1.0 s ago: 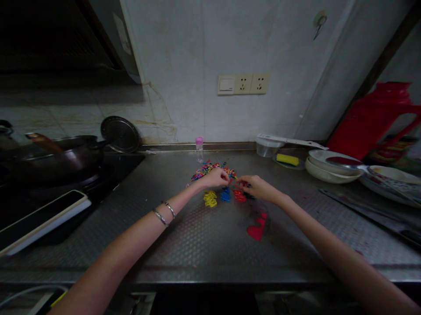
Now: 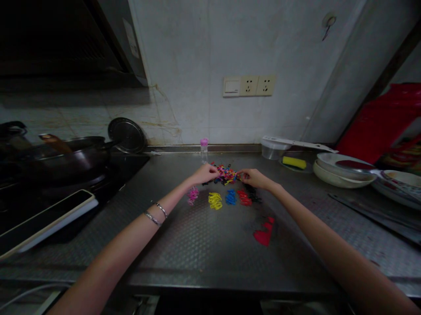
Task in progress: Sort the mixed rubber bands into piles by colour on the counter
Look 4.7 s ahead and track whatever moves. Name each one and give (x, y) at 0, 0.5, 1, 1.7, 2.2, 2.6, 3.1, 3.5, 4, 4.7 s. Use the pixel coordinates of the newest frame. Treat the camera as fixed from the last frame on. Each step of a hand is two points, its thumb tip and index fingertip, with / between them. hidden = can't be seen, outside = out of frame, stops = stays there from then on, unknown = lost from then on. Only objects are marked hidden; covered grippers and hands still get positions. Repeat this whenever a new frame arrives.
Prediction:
black rubber band: hidden hidden hidden (207, 177) (233, 181) (249, 186) hidden hidden hidden hidden
left hand: (220, 175)/(220, 179) (203, 178)/(206, 177) (202, 182)/(206, 181) (206, 178)/(207, 178) (230, 183)/(232, 184) (246, 186)/(248, 184) (210, 175)/(211, 175) (197, 177)/(199, 177) (194, 177)/(197, 177) (193, 176)/(196, 176)
right hand: (243, 179)/(237, 175) (236, 177)/(229, 173) (218, 184)/(209, 185) (229, 175)/(225, 175) (242, 173)/(238, 172) (249, 172)/(245, 171) (237, 178)/(233, 178) (232, 182)/(229, 182) (231, 182)/(229, 181) (232, 178)/(227, 177)

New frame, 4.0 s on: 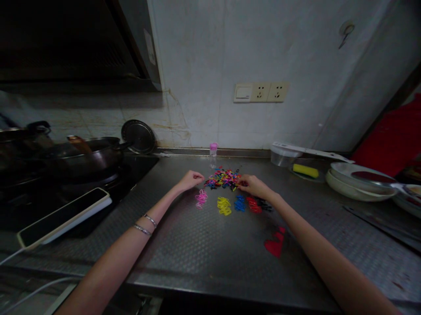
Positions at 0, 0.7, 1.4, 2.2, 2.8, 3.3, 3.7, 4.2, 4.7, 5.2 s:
blue rubber band: hidden hidden (212, 180) (235, 190) hidden hidden hidden hidden hidden hidden
yellow rubber band: hidden hidden hidden hidden (219, 186) (224, 186) (222, 188) (220, 189) (223, 194) hidden
black rubber band: hidden hidden hidden hidden hidden (226, 187) (226, 187) (224, 188) (230, 182) (234, 179)
left hand: (203, 180)/(205, 181) (202, 179)/(204, 179) (212, 182)/(214, 182) (233, 189)/(233, 190) (218, 187)/(218, 188) (223, 185)/(223, 186) (220, 187)/(221, 189) (217, 189)/(219, 191) (222, 193)/(225, 195) (214, 181)/(215, 183)
right hand: (240, 187)/(237, 186) (241, 183)/(236, 182) (234, 182)/(229, 181) (244, 180)/(240, 179) (245, 186)/(239, 183) (233, 190)/(226, 180) (232, 188)/(226, 188) (227, 189)/(225, 190) (232, 182)/(230, 182) (236, 179)/(234, 179)

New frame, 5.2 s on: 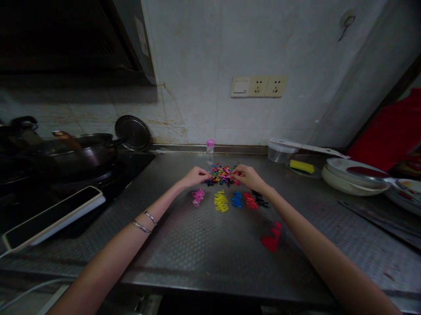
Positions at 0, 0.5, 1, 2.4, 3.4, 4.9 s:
black rubber band: (231, 176) (255, 185) hidden hidden hidden hidden
left hand: (210, 178)/(211, 180) (200, 172)/(201, 174) (200, 178)/(201, 178) (217, 179)/(217, 180) unknown
right hand: (233, 176)/(231, 176) (258, 183)/(255, 185) (257, 179)/(254, 180) (255, 181)/(253, 181) (255, 180)/(248, 178) (249, 179)/(240, 175)

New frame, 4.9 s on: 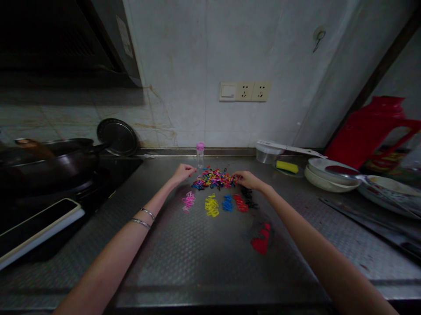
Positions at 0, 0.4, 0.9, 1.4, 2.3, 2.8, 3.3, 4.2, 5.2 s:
black rubber band: hidden hidden hidden hidden hidden hidden hidden (201, 179) (245, 184)
left hand: (197, 169)/(197, 172) (197, 169)/(197, 173) (196, 170)/(197, 173) (197, 174)/(198, 175) (201, 191)/(202, 190) (200, 185)/(201, 186) (203, 179)/(204, 181) (199, 178)/(202, 180) (193, 189)/(195, 188)
right hand: (239, 182)/(231, 178) (241, 182)/(233, 176) (242, 182)/(233, 176) (241, 190)/(233, 183) (243, 187)/(236, 185) (245, 186)/(239, 183) (244, 184)/(237, 182) (204, 180)/(200, 180) (248, 183)/(244, 182)

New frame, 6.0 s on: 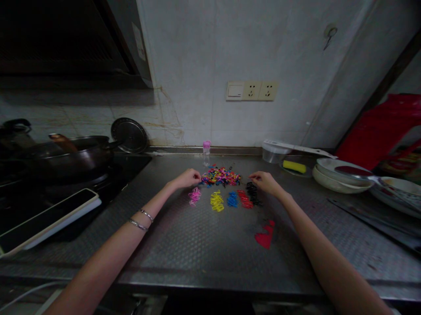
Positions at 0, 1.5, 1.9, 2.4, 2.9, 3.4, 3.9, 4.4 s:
black rubber band: hidden hidden (238, 184) (242, 181) (251, 183) hidden hidden hidden
left hand: (201, 181)/(202, 183) (221, 173)/(222, 174) (199, 174)/(200, 176) (193, 173)/(195, 176) (191, 174)/(193, 176) (191, 179)/(193, 180) (208, 187)/(209, 187) (208, 182)/(210, 184)
right hand: (253, 180)/(248, 178) (250, 180)/(246, 179) (240, 184)/(240, 183) (244, 180)/(243, 182) (253, 181)/(252, 184) (230, 181)/(225, 181) (231, 177)/(225, 178) (236, 174)/(231, 174)

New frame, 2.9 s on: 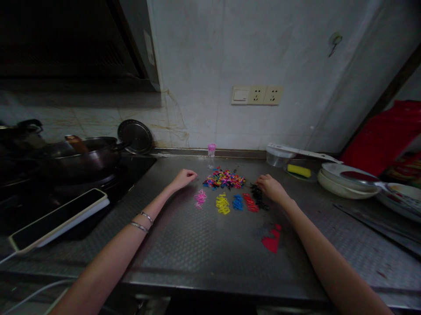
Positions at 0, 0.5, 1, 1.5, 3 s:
left hand: (196, 176)/(198, 178) (196, 181)/(198, 182) (213, 189)/(214, 189) (214, 184)/(215, 186) (223, 183)/(224, 185)
right hand: (258, 184)/(256, 187) (235, 183)/(230, 184) (236, 180)/(230, 180) (242, 177)/(236, 177) (245, 185)/(242, 186)

